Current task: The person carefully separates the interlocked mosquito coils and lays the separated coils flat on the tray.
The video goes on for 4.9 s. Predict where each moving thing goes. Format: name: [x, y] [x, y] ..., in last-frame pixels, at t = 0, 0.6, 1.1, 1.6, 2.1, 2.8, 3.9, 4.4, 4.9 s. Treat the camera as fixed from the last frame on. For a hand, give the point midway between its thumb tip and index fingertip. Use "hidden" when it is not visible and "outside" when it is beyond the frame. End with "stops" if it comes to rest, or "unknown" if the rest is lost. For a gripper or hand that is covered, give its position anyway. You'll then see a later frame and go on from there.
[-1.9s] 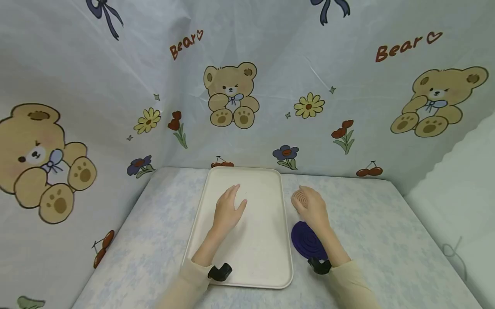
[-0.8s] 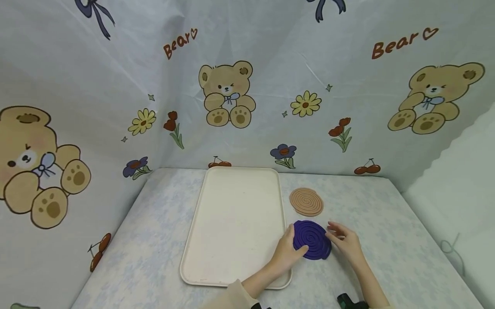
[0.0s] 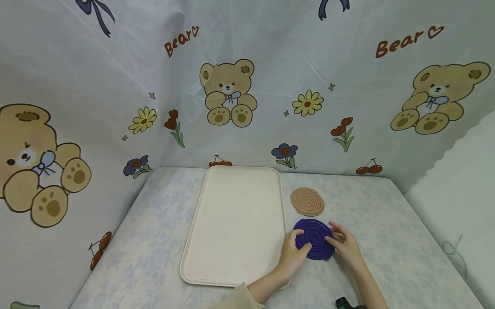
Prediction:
purple mosquito coil: [313, 239] [302, 221] [272, 199] [260, 191] [260, 187] [256, 189] [263, 193] stops
purple mosquito coil: [313, 239] [302, 221] [272, 199] [260, 191] [260, 187] [256, 189] [263, 193] stops
left hand: [311, 239] [287, 218] [258, 197] [252, 193] [258, 194] [265, 199] [270, 211] stops
right hand: [331, 230] [322, 217] [292, 193] [281, 184] [271, 192] [263, 192] [270, 198] [269, 198] [266, 207]

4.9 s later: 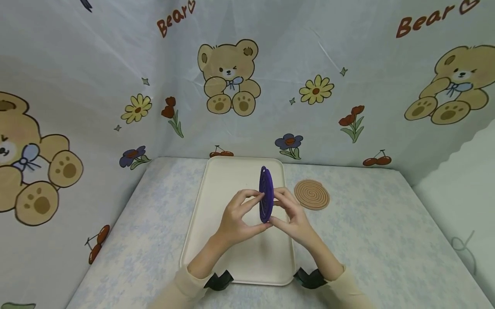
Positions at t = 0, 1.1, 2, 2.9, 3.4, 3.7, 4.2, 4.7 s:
purple mosquito coil: [266, 195] [273, 199] [279, 203] [271, 198] [270, 198] [270, 199] stops
purple mosquito coil: [266, 195] [275, 199] [280, 203] [273, 198] stops
left hand: [272, 210] [275, 214] [279, 219] [273, 210] [272, 208] [273, 210] [273, 214] [270, 216]
right hand: [270, 204] [275, 208] [283, 216] [274, 209] stops

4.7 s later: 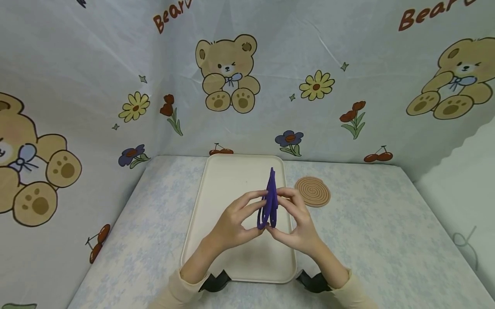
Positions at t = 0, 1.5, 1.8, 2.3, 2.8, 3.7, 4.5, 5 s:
purple mosquito coil: [267, 200] [250, 198] [249, 192] [249, 193] [250, 191] [254, 207] [250, 193] [241, 183]
purple mosquito coil: [273, 198] [286, 195] [285, 192] [283, 193] [281, 191] [284, 204] [286, 190] [287, 183]
left hand: [271, 215] [245, 197] [237, 183] [237, 183] [232, 180] [243, 189] [234, 182] [226, 178]
right hand: [272, 211] [296, 198] [297, 196] [298, 185] [303, 182] [297, 190] [302, 183] [305, 181]

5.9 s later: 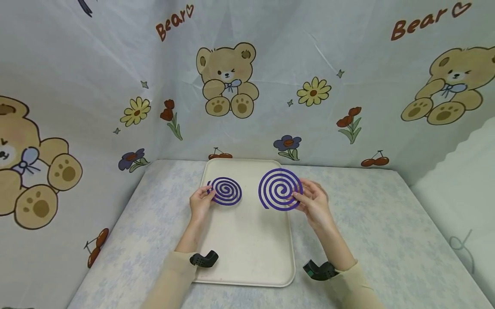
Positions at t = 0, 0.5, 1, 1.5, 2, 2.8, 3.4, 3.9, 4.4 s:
purple mosquito coil: [281, 189] [276, 193] [267, 191] stops
left hand: [216, 189] [216, 189] [215, 188] [221, 186] [227, 184] [293, 187] [308, 187] [302, 187] [288, 190]
right hand: [298, 186] [294, 188] [282, 187] [277, 187] [283, 186] [331, 192] [332, 196] [332, 194] [320, 191]

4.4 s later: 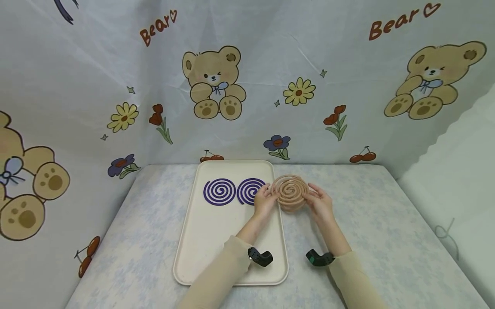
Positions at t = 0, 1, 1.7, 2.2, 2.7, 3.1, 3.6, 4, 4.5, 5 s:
tan mosquito coil: [291, 191] [267, 191] [250, 195] [255, 189] [257, 188] [258, 190] [258, 193] stops
tan mosquito coil: [291, 192] [267, 191] [250, 195] [255, 189] [257, 188] [258, 190] [258, 193] [260, 193] stops
left hand: [278, 189] [257, 190] [238, 186] [245, 189] [256, 195] [261, 196] [261, 201] [261, 201] [262, 205] [260, 200]
right hand: [309, 188] [289, 188] [267, 193] [271, 190] [268, 192] [264, 195] [262, 197] stops

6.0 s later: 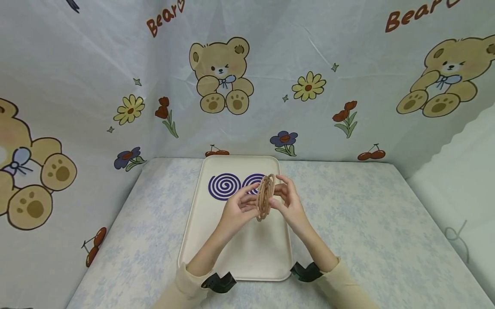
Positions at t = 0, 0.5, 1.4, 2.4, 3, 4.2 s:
tan mosquito coil: [264, 197] [259, 196] [262, 212] [261, 215] [264, 222] [256, 204]
tan mosquito coil: [268, 197] [265, 195] [270, 207] [271, 213] [275, 223] [266, 204]
left hand: [263, 197] [256, 194] [261, 200] [260, 199] [267, 208] [247, 189]
right hand: [276, 187] [282, 186] [279, 190] [272, 200] [274, 209] [270, 199]

